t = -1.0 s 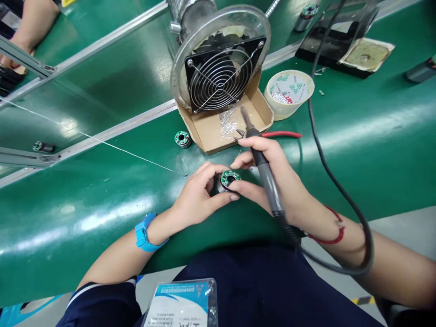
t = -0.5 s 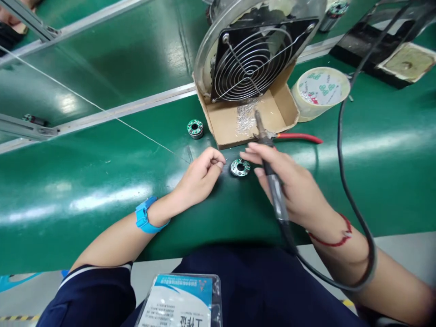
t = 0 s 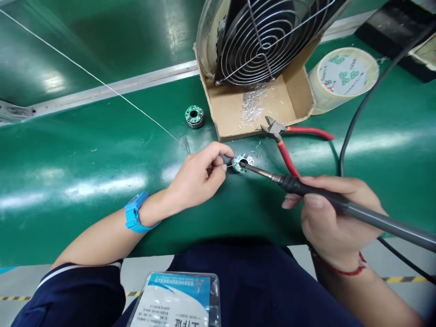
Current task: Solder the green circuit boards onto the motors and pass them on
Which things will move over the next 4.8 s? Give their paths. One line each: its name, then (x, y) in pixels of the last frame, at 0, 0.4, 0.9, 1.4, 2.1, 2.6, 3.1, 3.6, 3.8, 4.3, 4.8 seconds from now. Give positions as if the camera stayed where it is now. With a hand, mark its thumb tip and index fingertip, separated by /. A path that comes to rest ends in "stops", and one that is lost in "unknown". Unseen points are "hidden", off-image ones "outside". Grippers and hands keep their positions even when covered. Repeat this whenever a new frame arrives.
soldering iron: (334, 202) (326, 203) (333, 197) (331, 179) (328, 161) (340, 146) (348, 148) (346, 143) (345, 141) (344, 176) (300, 169)
red-handled cutters: (287, 139) (287, 139) (287, 139) (287, 139) (280, 174) (296, 142) (288, 140) stops
motor with green circuit board: (242, 163) (242, 164) (240, 164) (242, 164) (240, 171) (241, 169) (144, 40) (88, 45) stops
motor with green circuit board: (195, 116) (195, 116) (195, 116) (195, 116) (195, 116) (195, 116) (195, 116) (195, 116) (193, 120) (242, 175) (251, 187)
solder wire: (112, 91) (116, 96) (95, 111) stops
left hand: (220, 167)/(231, 161) (225, 167)/(236, 160) (234, 172)/(246, 155) (236, 175)/(245, 148) (247, 184)/(242, 162) (244, 175)/(240, 154) (160, 62)/(152, 48) (184, 121)/(192, 94) (198, 131)/(197, 113) (250, 193)/(250, 169) (257, 205)/(255, 183)

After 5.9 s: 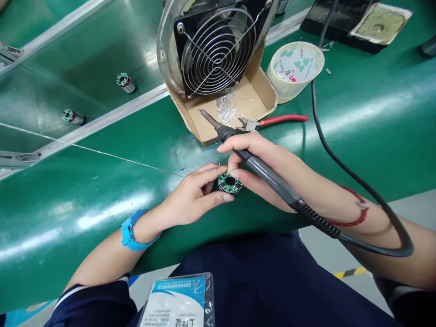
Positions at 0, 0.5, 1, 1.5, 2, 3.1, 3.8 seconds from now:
soldering iron: (259, 167) (263, 163) (259, 170) (246, 166) (240, 164) (303, 173) (294, 174)
motor with green circuit board: (230, 183) (229, 185) (229, 187) (225, 169) (222, 163) stops
motor with green circuit board: (125, 83) (125, 83) (125, 83) (125, 83) (79, 105) (162, 131) (162, 131)
solder wire: (92, 150) (92, 150) (92, 150) (92, 150) (92, 150) (89, 128) (106, 133)
left hand: (240, 199)/(241, 176) (240, 203)/(242, 179) (239, 206)/(242, 181) (210, 176)/(209, 155) (95, 101)/(87, 99) (207, 163)/(213, 152) (209, 164)/(214, 154)
right hand: (233, 170)/(220, 157) (233, 172)/(221, 147) (235, 173)/(219, 157) (226, 176)/(225, 152) (224, 169)/(219, 150) (271, 170)/(271, 162) (268, 172)/(269, 161)

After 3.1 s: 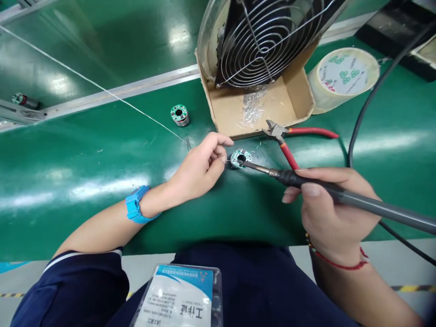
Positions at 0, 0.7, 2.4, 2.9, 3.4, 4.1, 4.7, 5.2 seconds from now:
soldering iron: (330, 192) (321, 191) (327, 179) (363, 136) (327, 152) (317, 158) (349, 140) (342, 139)
red-handled cutters: (287, 139) (287, 139) (287, 139) (287, 139) (291, 160) (279, 164) (289, 141) (289, 141)
motor with green circuit board: (240, 159) (240, 159) (239, 160) (240, 160) (239, 166) (239, 165) (120, 28) (104, 58)
motor with green circuit board: hidden hidden (109, 69) (109, 69) (109, 69) (109, 69) (109, 69) (90, 77)
solder wire: (109, 93) (127, 104) (118, 112) stops
left hand: (221, 160)/(232, 149) (223, 161)/(231, 151) (231, 168)/(245, 151) (235, 171)/(246, 148) (243, 179)/(240, 159) (243, 177)/(237, 157) (159, 63)/(151, 50) (105, 71)/(95, 64)
right hand: (293, 181)/(295, 172) (289, 182)/(294, 171) (297, 170)/(298, 166) (328, 135)/(339, 102) (295, 171)/(298, 150) (287, 171)/(293, 155) (315, 138)/(329, 105) (311, 138)/(327, 97)

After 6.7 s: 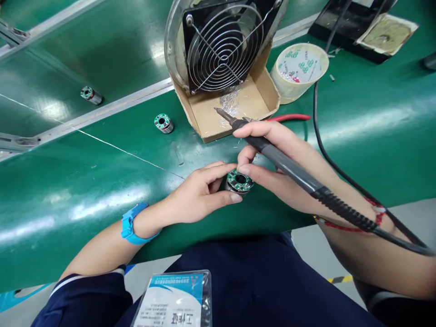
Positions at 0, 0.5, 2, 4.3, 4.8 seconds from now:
soldering iron: (276, 157) (276, 154) (229, 174) hidden (295, 167)
motor with green circuit board: (239, 181) (234, 174) (191, 164) (217, 160) (220, 164)
solder wire: (95, 138) (95, 138) (99, 133) (114, 126) (114, 126)
left hand: (246, 200)/(250, 181) (240, 191)/(239, 168) (187, 144)/(212, 136) (225, 170)/(227, 149) (220, 172)/(232, 154)
right hand: (240, 170)/(234, 137) (243, 164)/(243, 134) (214, 176)/(199, 162) unknown

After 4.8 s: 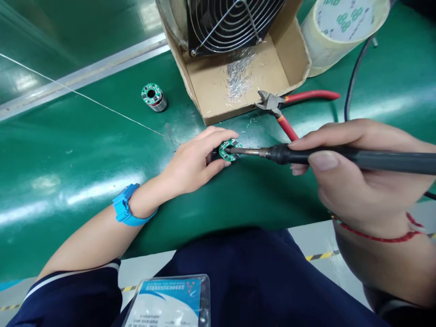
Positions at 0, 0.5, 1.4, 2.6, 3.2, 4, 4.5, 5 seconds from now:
soldering iron: (337, 158) (356, 99) (308, 140) (345, 107) (386, 140) (299, 149) (260, 152) (260, 169)
red-handled cutters: (284, 108) (284, 108) (267, 156) (277, 114) stops
motor with green circuit board: (154, 97) (154, 97) (154, 97) (154, 97) (220, 151) (240, 172) (229, 155) (223, 144)
motor with green circuit board: (229, 151) (228, 149) (226, 152) (88, 49) outside stops
solder wire: (85, 96) (85, 96) (85, 96) (85, 96) (85, 96) (85, 96) (85, 96) (9, 92)
left hand: (222, 161)/(238, 139) (224, 159)/(237, 139) (237, 166)/(221, 148) (113, 62)/(89, 32) (232, 172)/(227, 140) (264, 197)/(251, 161) (224, 165)/(226, 150) (215, 171)/(232, 130)
right hand: (304, 150)/(290, 146) (328, 103)/(332, 63) (279, 166)/(275, 142) (305, 110)/(327, 61) (300, 128)/(313, 73) (247, 157)/(245, 127) (226, 163)/(230, 126) (227, 162)/(219, 153)

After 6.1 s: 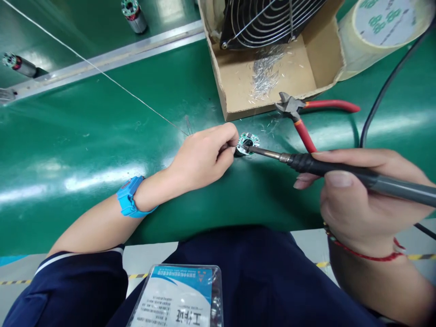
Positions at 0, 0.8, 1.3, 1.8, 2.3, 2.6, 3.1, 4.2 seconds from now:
soldering iron: (347, 175) hidden hidden hidden (364, 129) (359, 126) (420, 96) (343, 140)
red-handled cutters: (302, 114) (302, 114) (302, 114) (302, 114) (302, 114) (302, 114) (302, 114) (298, 142)
motor with green circuit board: (134, 15) (134, 15) (93, 33) (121, 51) (165, 81) (168, 85) stops
motor with green circuit board: hidden hidden (157, 13) (145, 5) (189, 81) stops
solder wire: (102, 73) (87, 69) stops
left hand: (223, 149)/(233, 149) (231, 150)/(244, 131) (110, 43)/outside (159, 20)/outside (188, 101)/(179, 76) (241, 160)/(248, 136) (239, 158)/(253, 133) (250, 158)/(244, 134)

